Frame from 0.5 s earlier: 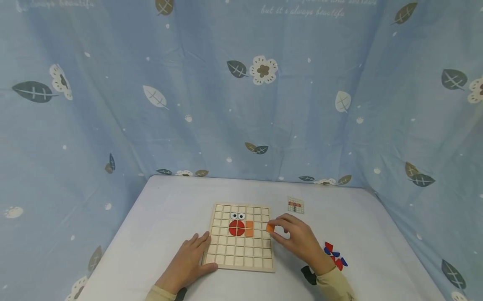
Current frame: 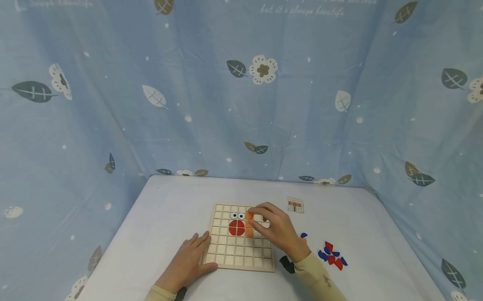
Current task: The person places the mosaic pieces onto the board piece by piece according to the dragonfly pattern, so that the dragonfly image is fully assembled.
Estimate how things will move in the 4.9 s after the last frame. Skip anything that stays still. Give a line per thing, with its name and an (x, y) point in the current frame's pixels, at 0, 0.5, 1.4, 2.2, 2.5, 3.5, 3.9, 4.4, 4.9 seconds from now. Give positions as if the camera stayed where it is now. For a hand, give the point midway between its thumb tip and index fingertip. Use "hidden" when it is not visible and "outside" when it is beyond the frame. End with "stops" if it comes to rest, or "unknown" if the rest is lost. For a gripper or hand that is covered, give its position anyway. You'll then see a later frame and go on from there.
orange square tile: (250, 216) (232, 209) (224, 221) stops
right hand: (248, 220) (229, 214) (220, 224) (219, 225) (220, 225) (235, 219) (250, 221) (277, 222) (300, 228)

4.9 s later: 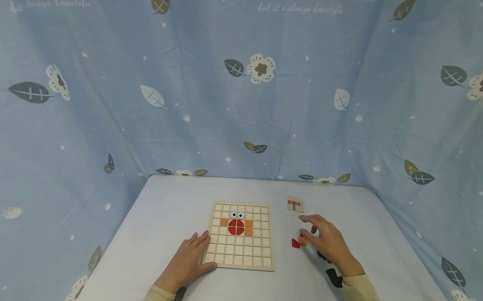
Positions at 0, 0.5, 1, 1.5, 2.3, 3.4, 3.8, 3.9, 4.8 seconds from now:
orange square tile: (302, 241) (302, 240) (302, 240) (303, 239) (292, 233) (262, 232) (249, 227) (246, 226) (224, 218)
right hand: (299, 227) (303, 244) (301, 245) (302, 245) (292, 237) (260, 236) (247, 232) (244, 230) (220, 222)

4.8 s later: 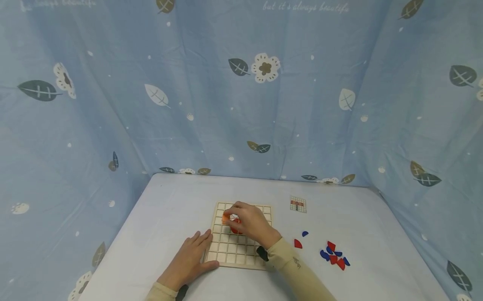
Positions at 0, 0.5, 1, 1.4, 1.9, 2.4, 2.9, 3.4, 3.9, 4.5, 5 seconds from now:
orange square tile: (226, 217) (225, 228) stops
right hand: (222, 221) (222, 230) (223, 234) (222, 234) (222, 234) (221, 232) (230, 231) (258, 223) (287, 233) (295, 247) (294, 248)

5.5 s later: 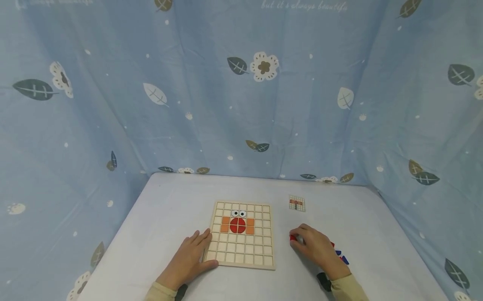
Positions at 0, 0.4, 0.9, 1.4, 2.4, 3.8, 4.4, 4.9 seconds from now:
red quarter-circle tile: (293, 237) (285, 230) (274, 228) (261, 221) stops
right hand: (290, 242) (282, 235) (270, 231) (257, 225) (254, 226) (259, 224) (285, 231) (316, 247)

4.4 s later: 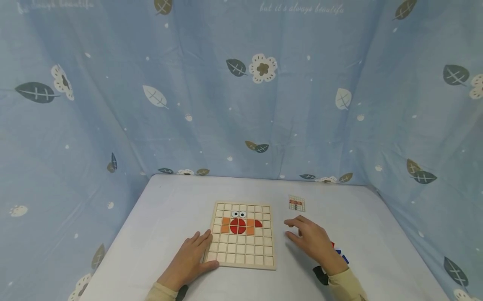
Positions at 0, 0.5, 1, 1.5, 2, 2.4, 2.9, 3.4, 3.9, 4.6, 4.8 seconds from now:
red quarter-circle tile: hidden hidden (340, 261) (340, 260) (337, 262) (336, 261) (336, 260) (327, 251) (311, 246) (278, 236) (271, 236)
right hand: (284, 231) (316, 247) (336, 267) (339, 269) (336, 269) (333, 269) (333, 268) (325, 258) (309, 250) (274, 240) (267, 239)

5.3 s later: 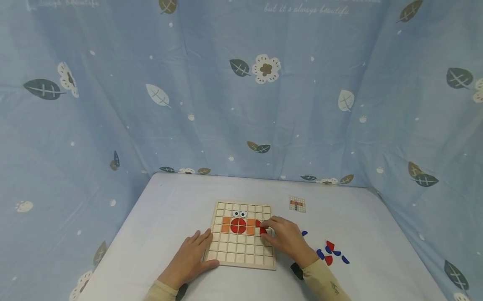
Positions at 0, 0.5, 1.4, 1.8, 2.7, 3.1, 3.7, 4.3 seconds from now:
right hand: (259, 234) (256, 233) (255, 236) (258, 234) (312, 233) (328, 244) stops

